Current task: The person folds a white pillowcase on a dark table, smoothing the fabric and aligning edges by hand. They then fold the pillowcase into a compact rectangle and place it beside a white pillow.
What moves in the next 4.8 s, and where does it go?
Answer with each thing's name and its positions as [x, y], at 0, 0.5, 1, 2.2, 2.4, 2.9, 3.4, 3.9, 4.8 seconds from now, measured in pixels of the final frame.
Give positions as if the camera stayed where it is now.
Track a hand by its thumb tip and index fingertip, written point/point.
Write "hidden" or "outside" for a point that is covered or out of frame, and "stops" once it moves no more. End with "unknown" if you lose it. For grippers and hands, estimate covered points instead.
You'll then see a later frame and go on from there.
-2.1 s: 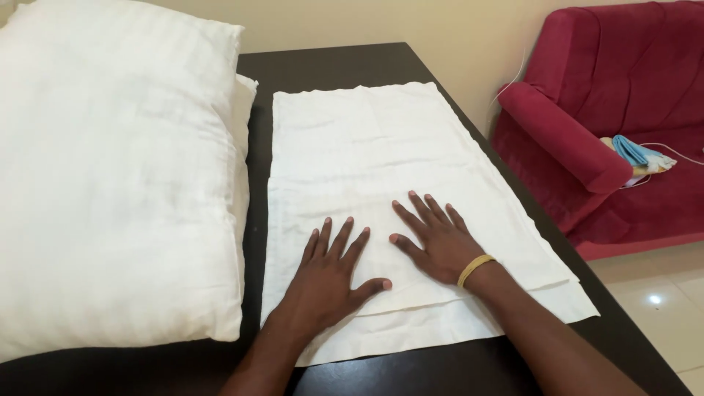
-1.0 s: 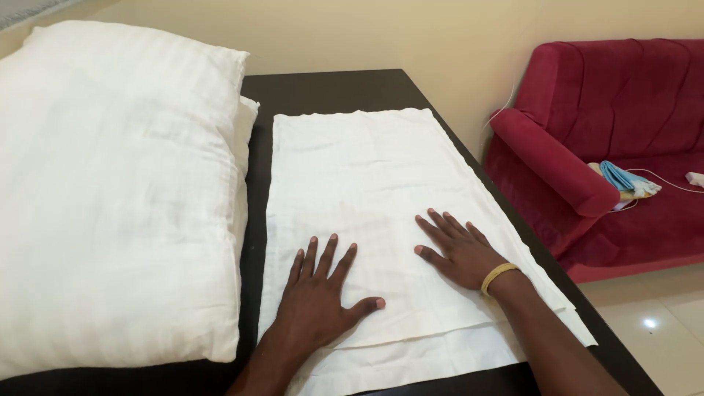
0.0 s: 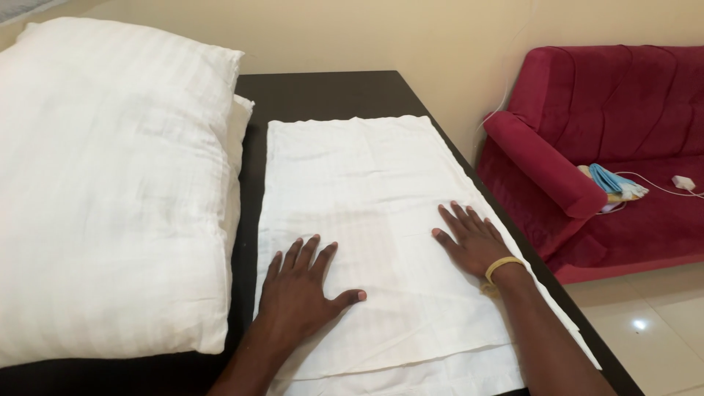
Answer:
left hand: [367, 296]/[331, 243] [289, 210]/[274, 206] [281, 212]/[276, 212] [345, 237]/[312, 203] [364, 248]/[350, 210] [346, 255]/[324, 219] [340, 241]/[304, 214] [357, 253]/[329, 221] [424, 228]/[403, 205]
right hand: [433, 236]/[440, 210] [479, 197]/[485, 198] [479, 196]/[486, 198] [467, 206]/[483, 179] [409, 226]/[433, 197] [453, 222]/[469, 201] [469, 220]/[487, 201] [424, 240]/[434, 212] [416, 246]/[413, 217]

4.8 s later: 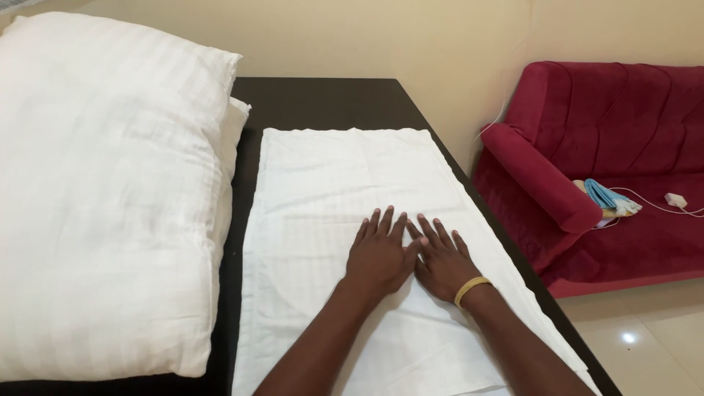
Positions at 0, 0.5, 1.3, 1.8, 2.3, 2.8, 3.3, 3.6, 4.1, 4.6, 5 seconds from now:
left hand: [419, 242]/[398, 217] [339, 229]/[312, 205] [373, 252]/[341, 219] [374, 251]/[339, 229] [371, 248]/[338, 216] [371, 251]/[339, 217] [372, 208]/[356, 188] [342, 190]/[328, 168] [378, 183]/[365, 162] [380, 180]/[363, 156] [347, 174]/[331, 156]
right hand: [410, 260]/[407, 229] [405, 256]/[409, 227] [408, 264]/[413, 232] [417, 285]/[421, 247] [394, 228]/[398, 207] [390, 221]/[400, 197] [382, 223]/[392, 196] [378, 223]/[392, 196] stops

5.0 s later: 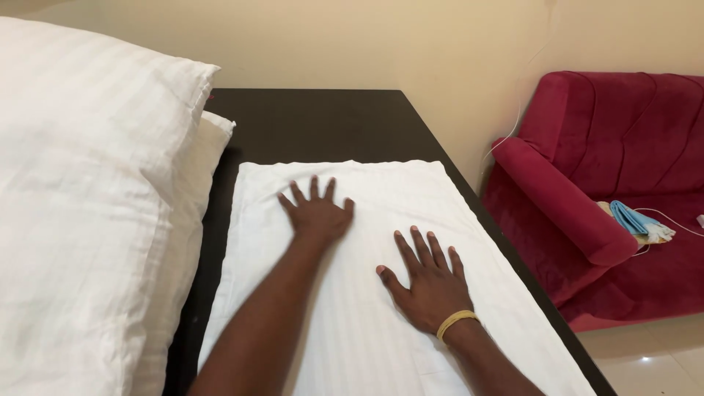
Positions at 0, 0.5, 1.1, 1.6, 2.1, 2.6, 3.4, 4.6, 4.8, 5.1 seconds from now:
left hand: [347, 204]/[329, 181] [334, 194]/[299, 177] [368, 232]/[322, 205] [376, 241]/[331, 207] [357, 251]/[350, 222] [365, 244]/[348, 218] [358, 241]/[340, 212] [356, 235]/[339, 206] [358, 235]/[338, 206] [373, 235]/[335, 205]
right hand: [379, 271]/[399, 234] [378, 271]/[398, 234] [382, 267]/[400, 229] [418, 230]/[436, 208] [385, 199]/[391, 180] [372, 210]/[381, 186] [358, 216]/[366, 190] [393, 249]/[403, 217] [382, 278]/[387, 242] [427, 266]/[438, 233]

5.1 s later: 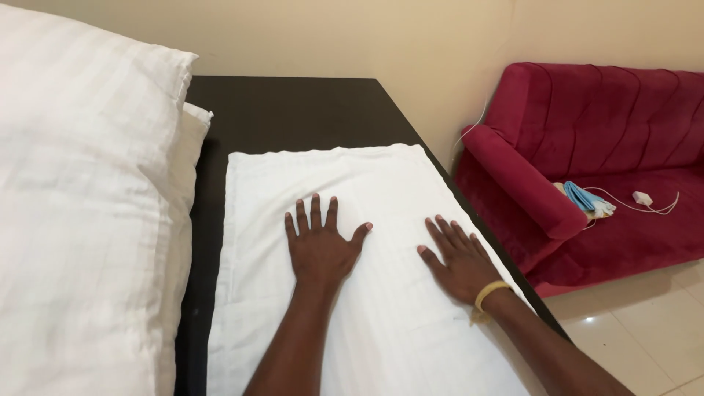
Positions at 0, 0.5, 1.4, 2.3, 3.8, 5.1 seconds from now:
white pillowcase: [365, 270] [365, 270] [365, 270] [365, 270] [368, 292] [391, 285]
left hand: [368, 226]/[330, 198] [373, 289]/[348, 251] [378, 334]/[370, 293] [306, 347]/[294, 299] [250, 319]/[219, 316] [241, 253]/[226, 233]
right hand: [419, 252]/[427, 222] [382, 294]/[380, 255] [405, 314]/[400, 273] [435, 323]/[430, 280] [477, 270]/[485, 272] [556, 192]/[561, 192]

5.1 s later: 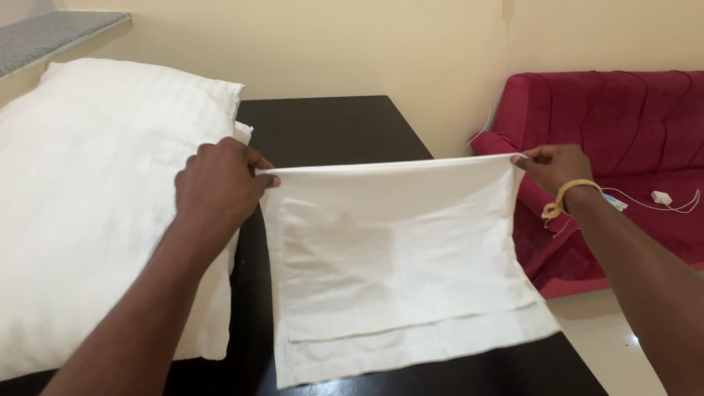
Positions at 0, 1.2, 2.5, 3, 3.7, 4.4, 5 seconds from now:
white pillowcase: [398, 259] [380, 174] [400, 284] [376, 287] [360, 246] stops
left hand: [276, 184]/[267, 174] [243, 89]/[246, 87] [309, 231]/[315, 208] [328, 239]/[316, 217] [360, 262]/[346, 239] [362, 270]/[365, 262] [335, 287]/[353, 266]
right hand: [514, 160]/[521, 161] [548, 98]/[548, 93] [433, 202]/[512, 183] [407, 232]/[449, 188] [385, 236]/[398, 208] [363, 313]/[360, 279] [409, 280]/[427, 265]

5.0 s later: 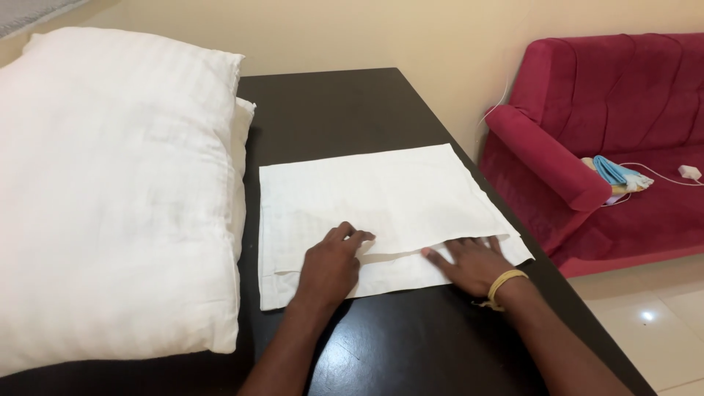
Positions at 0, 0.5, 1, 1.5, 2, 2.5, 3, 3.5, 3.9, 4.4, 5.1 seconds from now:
white pillowcase: [378, 220] [372, 224] [372, 226] [374, 230] [373, 228] [377, 237] [381, 241] [385, 246] stops
left hand: [353, 259]/[371, 239] [286, 278]/[297, 258] [365, 289]/[362, 260] [372, 288]/[360, 271] [401, 319]/[390, 269] [396, 305]/[389, 273] [375, 285]/[357, 262] [331, 256]/[318, 232] [327, 254]/[315, 239] [340, 259]/[316, 225] [338, 259]/[309, 224]
right hand: [427, 253]/[444, 239] [440, 249]/[466, 244] [452, 224]/[472, 207] [435, 236]/[446, 209] [421, 226]/[421, 199] [399, 235]/[405, 203] [377, 235]/[392, 199] [378, 251]/[376, 209] [405, 233]/[412, 202] [388, 244]/[398, 209] [385, 255]/[386, 218]

